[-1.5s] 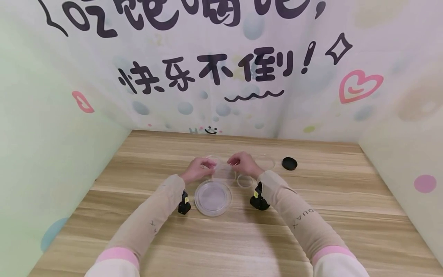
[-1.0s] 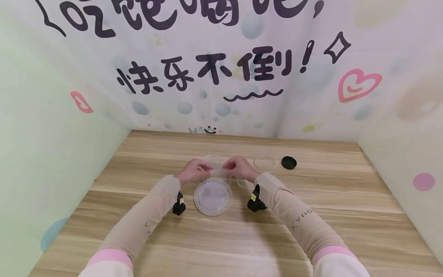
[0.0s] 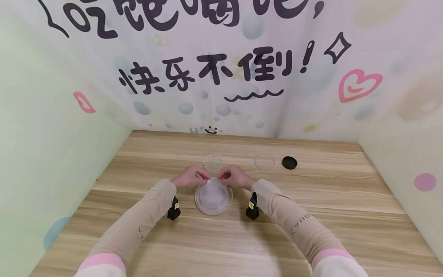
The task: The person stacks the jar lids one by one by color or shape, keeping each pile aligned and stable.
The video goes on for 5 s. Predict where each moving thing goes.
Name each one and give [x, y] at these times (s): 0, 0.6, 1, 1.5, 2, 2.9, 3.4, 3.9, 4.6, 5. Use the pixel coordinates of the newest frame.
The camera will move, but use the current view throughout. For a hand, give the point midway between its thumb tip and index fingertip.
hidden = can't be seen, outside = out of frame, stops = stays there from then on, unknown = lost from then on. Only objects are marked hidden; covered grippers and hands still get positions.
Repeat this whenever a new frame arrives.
left hand: [208, 181] [208, 183] [208, 183] [207, 183] [208, 182] [227, 174] [242, 170] [251, 164] [257, 160] [256, 160]
right hand: [220, 181] [219, 184] [219, 184] [219, 183] [220, 181] [242, 171] [257, 167] [266, 162] [268, 153] [271, 155]

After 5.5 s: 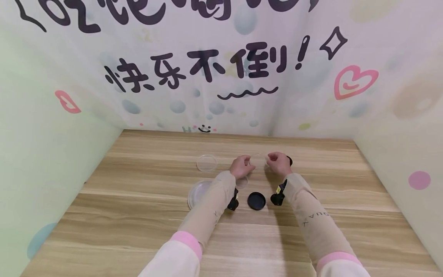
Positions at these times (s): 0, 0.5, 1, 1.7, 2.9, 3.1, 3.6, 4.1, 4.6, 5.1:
clear round plastic lid: [259, 162] [258, 162] [257, 165] [257, 169] [255, 167] [255, 166] [251, 164] [243, 166] [229, 171] [218, 178]
left hand: [251, 161] [249, 162] [249, 164] [250, 167] [247, 162] [247, 160] [242, 157] [235, 159] [221, 164] [210, 170]
right hand: [268, 158] [267, 161] [265, 165] [265, 169] [265, 163] [264, 161] [260, 159] [250, 159] [238, 164] [227, 172]

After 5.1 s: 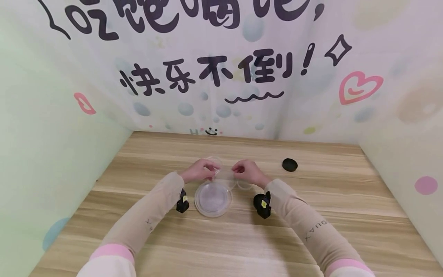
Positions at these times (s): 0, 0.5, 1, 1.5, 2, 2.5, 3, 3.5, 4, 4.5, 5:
clear round plastic lid: [225, 178] [215, 184] [213, 191] [213, 194] [214, 194] [214, 195] stops
left hand: [217, 171] [209, 175] [207, 182] [205, 185] [206, 187] [206, 187] [207, 186] [206, 178] [207, 167] [205, 161] [203, 162]
right hand: [233, 172] [224, 177] [221, 183] [220, 186] [221, 187] [221, 187] [220, 187] [225, 178] [225, 165] stops

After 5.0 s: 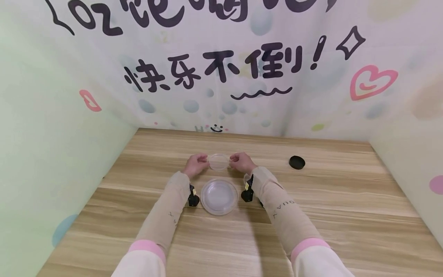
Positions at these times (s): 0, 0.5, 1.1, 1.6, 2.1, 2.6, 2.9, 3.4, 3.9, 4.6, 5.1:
clear round plastic lid: [219, 162] [220, 162] [219, 167] [220, 167] [220, 167] [220, 164] [221, 162] [224, 164] [225, 167] [221, 179] [218, 186]
left hand: [209, 160] [210, 164] [210, 167] [210, 166] [211, 166] [211, 163] [213, 160] [215, 161] [215, 163] [214, 170] [213, 175]
right hand: [229, 161] [227, 162] [229, 167] [230, 164] [226, 163] [229, 159] [230, 157] [232, 158] [232, 160] [226, 169] [224, 175]

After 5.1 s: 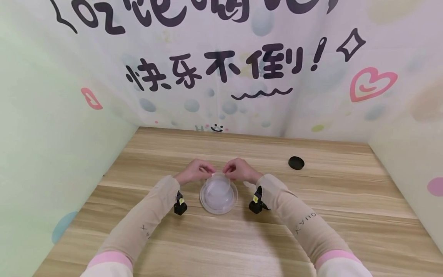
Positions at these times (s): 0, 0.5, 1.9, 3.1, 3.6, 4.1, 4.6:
clear round plastic lid: [218, 185] [218, 189] [219, 193] [224, 195] stops
left hand: [213, 174] [212, 178] [212, 183] [214, 180] [222, 175] [236, 168] [246, 169]
right hand: [224, 174] [223, 179] [223, 182] [224, 179] [234, 172] [249, 168] [255, 170]

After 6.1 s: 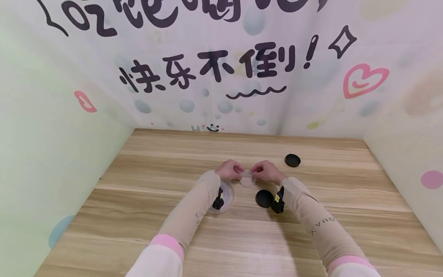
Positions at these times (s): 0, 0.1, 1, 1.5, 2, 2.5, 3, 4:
small clear plastic lid: [247, 178] [247, 178] [237, 174] [228, 176] [219, 183] [215, 187] stops
left hand: [242, 174] [242, 174] [232, 166] [223, 170] [214, 175] [210, 180] stops
right hand: [251, 174] [250, 173] [240, 166] [232, 169] [224, 175] [220, 179] stops

